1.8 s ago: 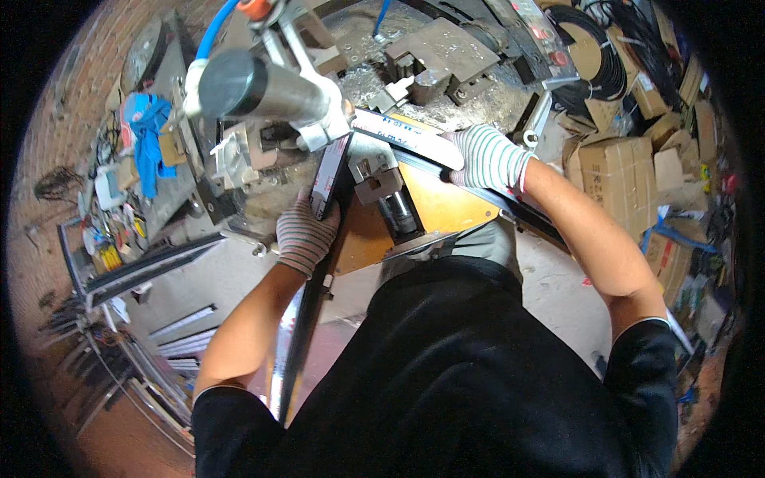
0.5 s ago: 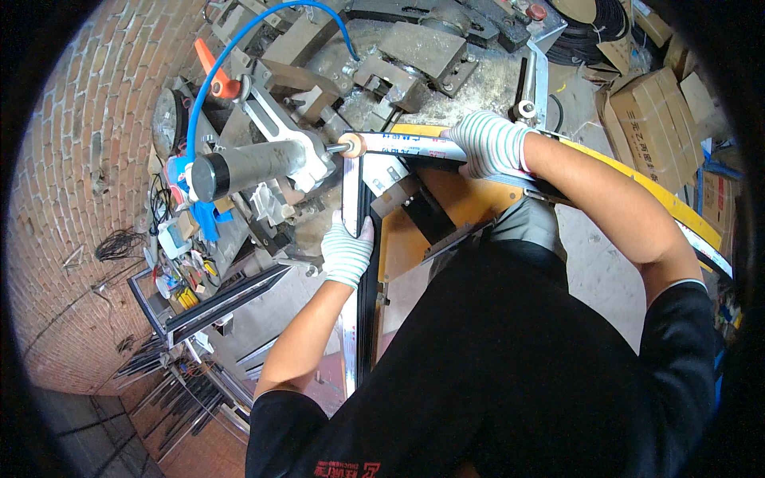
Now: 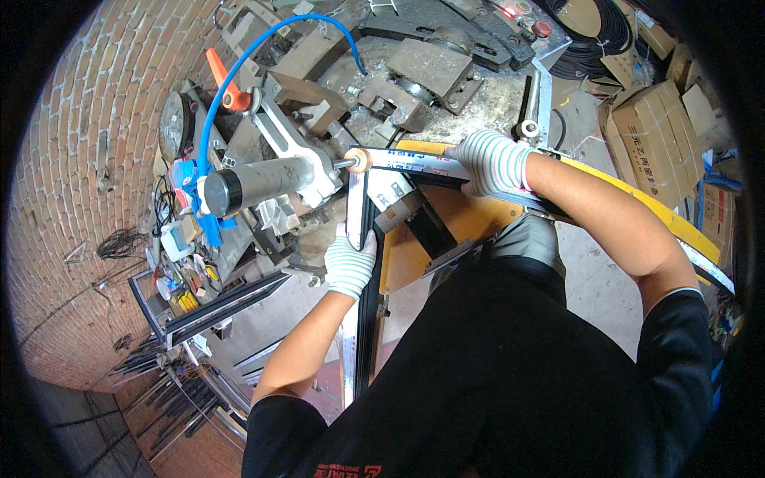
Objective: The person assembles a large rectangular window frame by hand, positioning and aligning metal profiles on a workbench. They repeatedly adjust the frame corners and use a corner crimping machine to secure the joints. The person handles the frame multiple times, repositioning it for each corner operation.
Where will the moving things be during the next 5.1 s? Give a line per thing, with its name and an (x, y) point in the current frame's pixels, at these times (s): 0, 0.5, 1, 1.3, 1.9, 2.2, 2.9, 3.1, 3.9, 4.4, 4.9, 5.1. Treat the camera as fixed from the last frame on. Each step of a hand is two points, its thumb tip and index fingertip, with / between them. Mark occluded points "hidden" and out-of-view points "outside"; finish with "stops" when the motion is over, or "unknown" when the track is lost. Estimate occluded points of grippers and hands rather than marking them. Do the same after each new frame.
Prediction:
large rectangular window frame: (394, 161) (395, 162) (402, 155) (403, 152) (387, 147) (380, 148) (366, 157) (366, 165) (380, 302) (411, 304) (534, 282) (551, 276)
pneumatic clamp swing arm with blue hose: (281, 176) (281, 176) (281, 176) (281, 176) (268, 163) (215, 197) stops
left hand: (371, 232)/(351, 229) (372, 233)/(352, 226) (374, 226)/(352, 224) (367, 216)/(348, 217) (313, 148)/(264, 143) (254, 243)/(243, 246) (369, 334)/(351, 339) (367, 333)/(345, 337) (348, 389)/(334, 390) (347, 396)/(335, 394) (341, 378)/(326, 375) (336, 375)/(320, 371)
right hand: (469, 187)/(455, 161) (469, 188)/(455, 160) (465, 181)/(455, 153) (458, 176)/(467, 151) (459, 173)/(478, 147) (458, 175)/(476, 147) (515, 178)/(520, 153) (585, 193)/(600, 171) (567, 291)/(597, 260) (437, 301)/(445, 283) (404, 280)/(410, 262) (422, 275)/(421, 256)

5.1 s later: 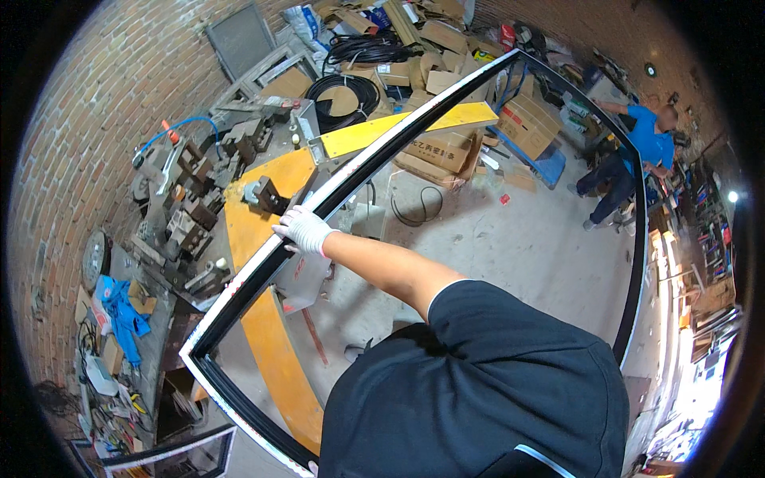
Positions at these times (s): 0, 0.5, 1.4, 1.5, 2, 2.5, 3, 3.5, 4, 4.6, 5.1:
large rectangular window frame: (353, 174) (388, 141) (476, 75) (476, 75) (476, 75) (476, 75) (476, 75) (501, 81) (494, 86) (441, 124) (473, 129)
left hand: (288, 440)/(270, 447) (271, 325)/(244, 313) (454, 59)/(445, 53) (480, 45)/(472, 39) (517, 47)/(511, 45) (528, 35)/(528, 39) (521, 26)/(518, 25) (491, 88)/(474, 79) (487, 86)/(479, 82) (508, 72)/(495, 71) (518, 81)/(507, 79)
right hand: (287, 248)/(277, 229) (466, 282)/(469, 272) (532, 251)/(534, 255) (540, 249)/(542, 254) (543, 223)/(543, 230) (555, 183)/(552, 183) (562, 126)/(563, 127) (582, 110)/(589, 104) (584, 119)/(591, 121) (567, 86)/(571, 84) (571, 88)/(576, 89)

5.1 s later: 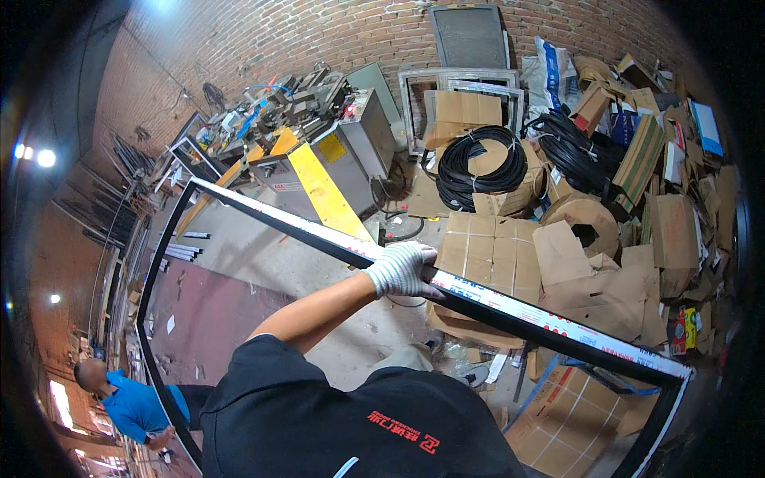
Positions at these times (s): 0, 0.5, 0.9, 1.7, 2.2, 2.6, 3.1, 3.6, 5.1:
large rectangular window frame: (347, 247) (313, 250) (347, 242) (309, 173) (311, 113) (300, 116) (307, 122) (311, 129) (342, 161)
left hand: (437, 298)/(423, 269) (358, 282)/(349, 254) (271, 245)/(261, 230) (198, 232)/(188, 228) (187, 223)/(180, 220) (192, 214)/(186, 213) (205, 210)/(199, 210) (206, 211)/(202, 209) (208, 214)/(203, 199)
right hand: outside outside (569, 457)/(586, 476) (411, 271)/(433, 270) (337, 204)/(350, 193) (315, 181)/(326, 170) (321, 171)/(336, 162) (326, 180)/(339, 168) (309, 179)/(319, 157)

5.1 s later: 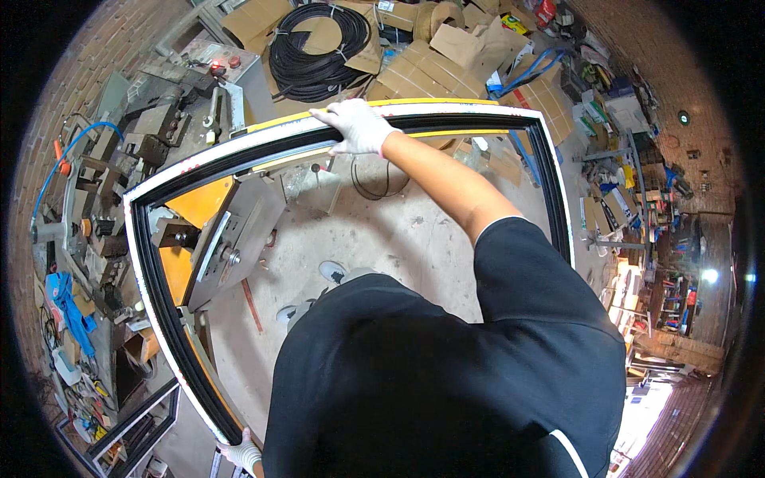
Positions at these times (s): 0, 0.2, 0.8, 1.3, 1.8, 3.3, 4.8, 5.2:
large rectangular window frame: (239, 149) (174, 178) (133, 225) (132, 204) (139, 198) (148, 197) (151, 200) (155, 199)
pneumatic clamp swing arm with blue hose: (55, 234) (55, 234) (55, 234) (55, 234) (55, 234) (55, 234) (73, 196) (75, 198)
left hand: (247, 433)/(213, 442) (247, 427)/(226, 436) (250, 425)/(217, 436) (211, 374)/(176, 383) (160, 254)/(148, 264) (158, 232)/(154, 249) (99, 200)/(84, 194) (109, 223)/(96, 228)
right hand: (331, 148)/(315, 108) (352, 138)/(336, 101) (357, 132)/(339, 93) (263, 159)/(234, 128) (198, 180)/(199, 161) (186, 192)/(193, 171) (193, 188)/(202, 167) (196, 186)/(202, 162)

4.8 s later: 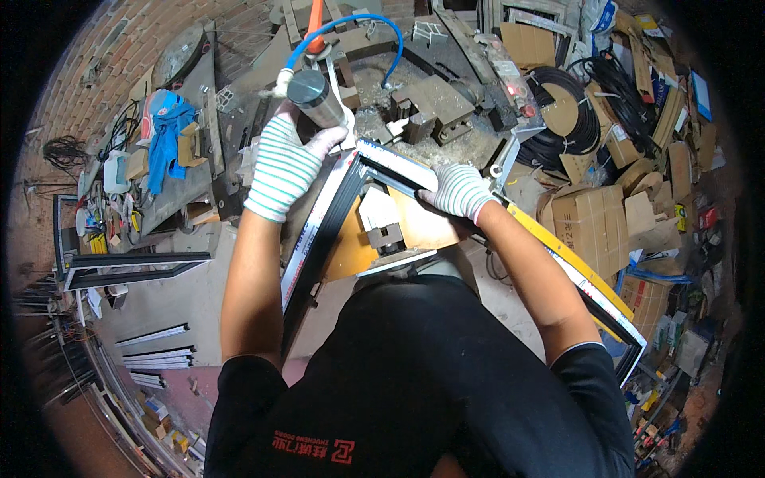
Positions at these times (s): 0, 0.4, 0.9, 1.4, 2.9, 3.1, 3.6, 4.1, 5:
large rectangular window frame: (365, 155) (367, 156) (382, 166) (380, 166) (384, 160) (383, 163) stops
left hand: (341, 131)/(318, 97) (321, 155)/(296, 140) (338, 224)/(318, 217) (338, 225)/(316, 222) (333, 221)/(316, 217) (331, 227)/(312, 224) stops

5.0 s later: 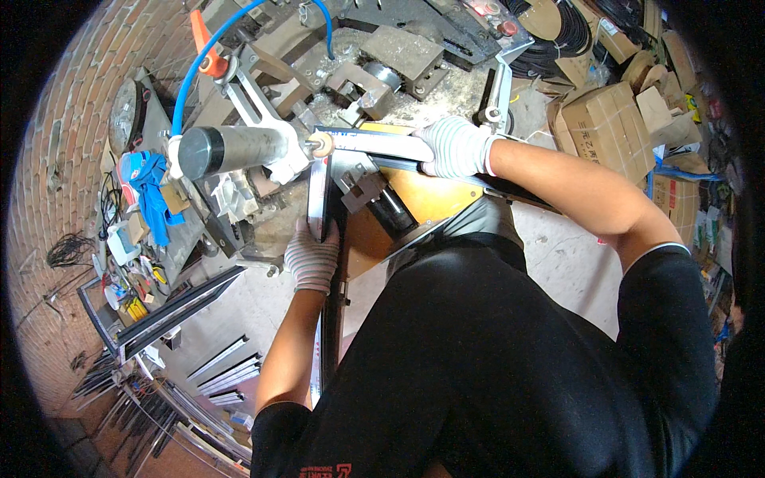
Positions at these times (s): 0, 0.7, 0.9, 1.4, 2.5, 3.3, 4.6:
large rectangular window frame: (361, 143) (365, 136) (362, 139) (361, 129) (353, 143) (321, 170) (391, 286)
pneumatic clamp swing arm with blue hose: (249, 146) (249, 146) (249, 146) (235, 130) (164, 129) stops
left hand: (333, 222)/(312, 225) (329, 206)/(306, 212) (312, 207)/(297, 210) (260, 135)/(229, 140) (315, 291)/(290, 303) (323, 335)/(294, 345) (326, 401)/(317, 398)
right hand: (427, 166)/(423, 143) (418, 157)/(425, 133) (451, 165)/(449, 147) (610, 214)/(629, 196) (621, 218)/(635, 206) (664, 225)/(679, 216) (525, 245)/(548, 229)

